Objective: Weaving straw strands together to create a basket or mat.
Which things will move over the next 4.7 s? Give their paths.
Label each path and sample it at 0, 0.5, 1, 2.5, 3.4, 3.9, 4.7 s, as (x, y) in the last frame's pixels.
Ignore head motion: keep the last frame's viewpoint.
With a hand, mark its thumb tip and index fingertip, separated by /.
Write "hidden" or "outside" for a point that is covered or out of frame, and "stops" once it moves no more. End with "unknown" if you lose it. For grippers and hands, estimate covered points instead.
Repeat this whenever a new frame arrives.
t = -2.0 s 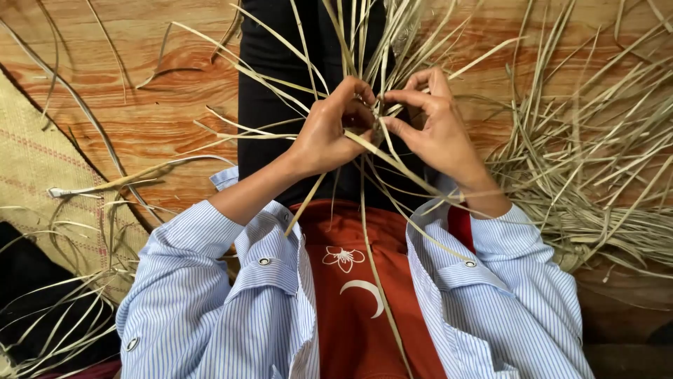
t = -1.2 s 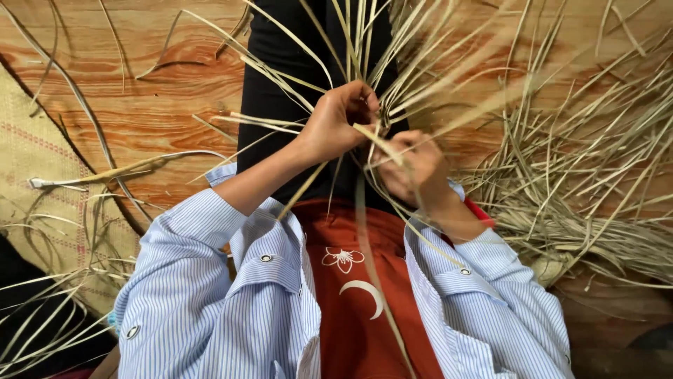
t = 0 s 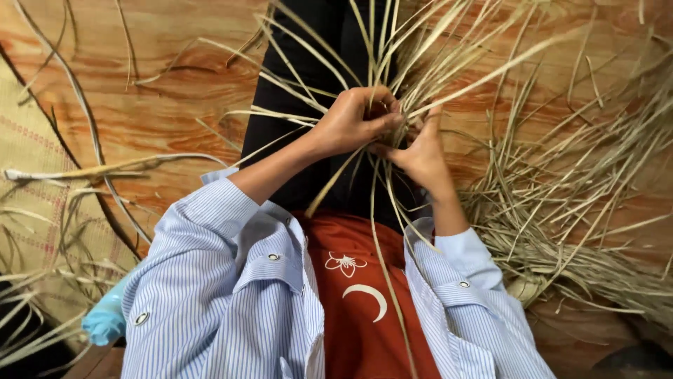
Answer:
small woven straw piece with long loose strands: (402, 122) (394, 114) (390, 113) (396, 98) (389, 106) stops
left hand: (397, 122)/(395, 122) (360, 144)/(388, 66) (356, 80)/(351, 72) (393, 114)/(391, 109) (386, 119)/(379, 117) (384, 112)/(387, 109) (385, 102)/(381, 104)
right hand: (374, 148)/(420, 97) (377, 131)/(429, 91) (370, 145)/(416, 111) (393, 151)/(415, 104) (398, 107)/(401, 108) (381, 122)/(388, 107) (379, 111)/(391, 97)

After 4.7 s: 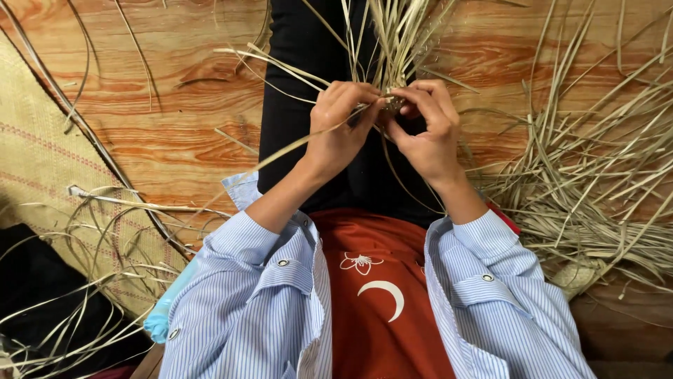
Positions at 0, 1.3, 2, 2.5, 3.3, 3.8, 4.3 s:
small woven straw piece with long loose strands: (391, 101) (391, 104) (391, 107) (390, 112) (394, 120) stops
left hand: (385, 99)/(379, 101) (374, 110)/(372, 95) (384, 119)/(377, 93) (385, 133)/(390, 98) (392, 141)/(387, 108) (385, 134)/(375, 102) (374, 131)/(367, 107)
right hand: (384, 106)/(392, 90) (391, 121)/(384, 112) (400, 133)/(396, 123) (402, 105)/(394, 92) (408, 132)/(411, 123) (399, 113)/(406, 104) (452, 81)/(585, 55)

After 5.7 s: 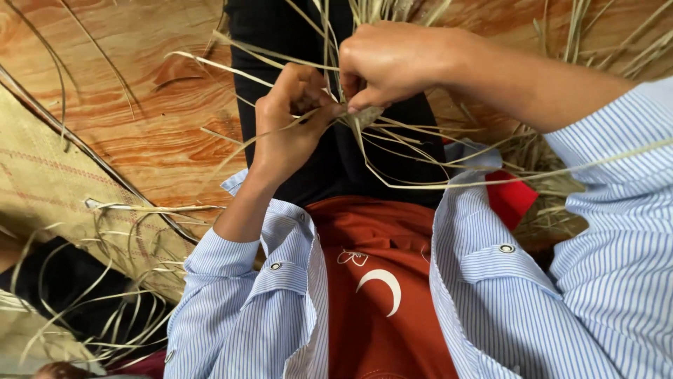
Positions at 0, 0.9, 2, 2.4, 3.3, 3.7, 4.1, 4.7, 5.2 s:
small woven straw piece with long loose strands: (361, 108) (360, 106) (348, 89) (350, 88) (349, 88) (349, 83) (349, 90) (348, 89) (343, 87)
left hand: (340, 108)/(323, 88) (358, 113)/(351, 90) (345, 99)/(333, 85) (344, 105)/(326, 76) (65, 196)/(29, 169) (314, 71)/(314, 74) (341, 89)/(339, 95) (336, 103)/(332, 96) (327, 105)/(323, 101)
right hand: (360, 107)/(356, 100) (356, 84)/(345, 79) (348, 126)/(342, 124) (371, 91)/(368, 81) (340, 121)/(369, 84) (337, 115)/(366, 73) (332, 116)/(355, 88) (336, 113)/(355, 106) (333, 116)/(332, 116)

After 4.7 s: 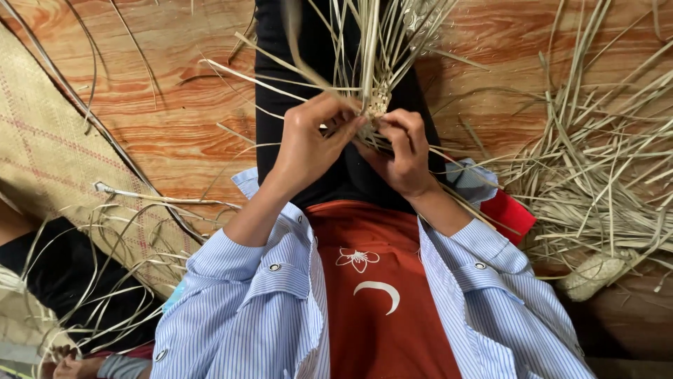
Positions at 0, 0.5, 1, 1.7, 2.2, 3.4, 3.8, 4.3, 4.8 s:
small woven straw piece with long loose strands: (374, 107) (371, 105) (370, 102) (368, 108) (365, 106) (383, 108) (383, 110) (383, 118) (379, 118)
left hand: (364, 119)/(362, 111) (355, 119)/(352, 115) (346, 118)/(345, 129) (356, 132)/(356, 116) (352, 127)/(353, 123) (365, 118)/(370, 125) (374, 123)/(369, 129) (368, 128)/(361, 136) (371, 128)/(361, 137)
right hand: (357, 128)/(377, 124) (355, 130)/(355, 130) (355, 132)/(355, 122) (354, 127)/(360, 125) (355, 128)/(362, 130) (398, 109)/(403, 101) (385, 138)/(381, 133) (393, 115)/(396, 116) (385, 122)/(389, 123)

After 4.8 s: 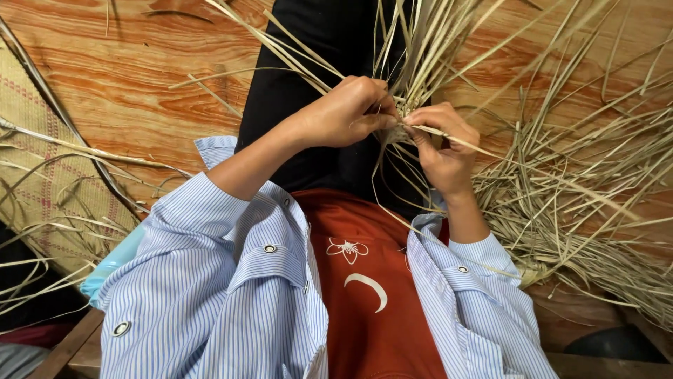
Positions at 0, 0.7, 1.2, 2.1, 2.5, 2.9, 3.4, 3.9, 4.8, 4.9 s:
left hand: (391, 123)/(378, 130) (395, 133)/(388, 124) (400, 118)/(392, 120) (398, 116)/(394, 121) (395, 113)/(393, 117) (391, 117)/(388, 121) (375, 125)/(382, 122) (393, 159)/(399, 147) (401, 111)/(405, 112) (399, 114)/(403, 113)
right hand: (402, 121)/(406, 123) (407, 124)/(407, 107) (409, 117)/(413, 118) (406, 118)/(410, 123) (403, 120)/(407, 119) (400, 121)/(412, 97) (400, 119)/(406, 125) (418, 108)/(410, 106) (413, 107)/(417, 105) (415, 106)/(418, 104)

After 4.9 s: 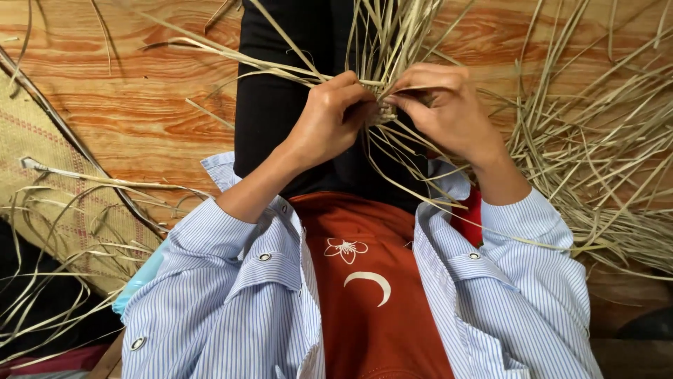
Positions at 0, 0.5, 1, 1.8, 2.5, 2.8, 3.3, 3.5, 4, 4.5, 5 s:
small woven straw piece with long loose strands: (382, 104) (385, 99) (386, 105) (387, 112) (387, 118) (388, 120) (389, 116) (387, 119) (399, 114) (400, 109) (395, 108)
left hand: (374, 108)/(377, 106) (374, 105)/(373, 108) (371, 114)/(373, 118) (370, 125)/(369, 132) (383, 139)/(377, 136) (379, 139)/(379, 133) (377, 135)/(377, 114) (373, 136)/(372, 121) (388, 131)/(390, 120) (387, 121)/(391, 116) (388, 120)/(391, 113)
right hand: (388, 98)/(389, 95) (390, 112)/(400, 105) (386, 122)/(397, 105) (383, 141)/(377, 132) (394, 108)/(398, 110) (399, 124)/(402, 121) (388, 119)/(397, 99) (416, 98)/(420, 92) (409, 121)/(425, 101) (394, 119)/(404, 108) (392, 115)/(404, 105)

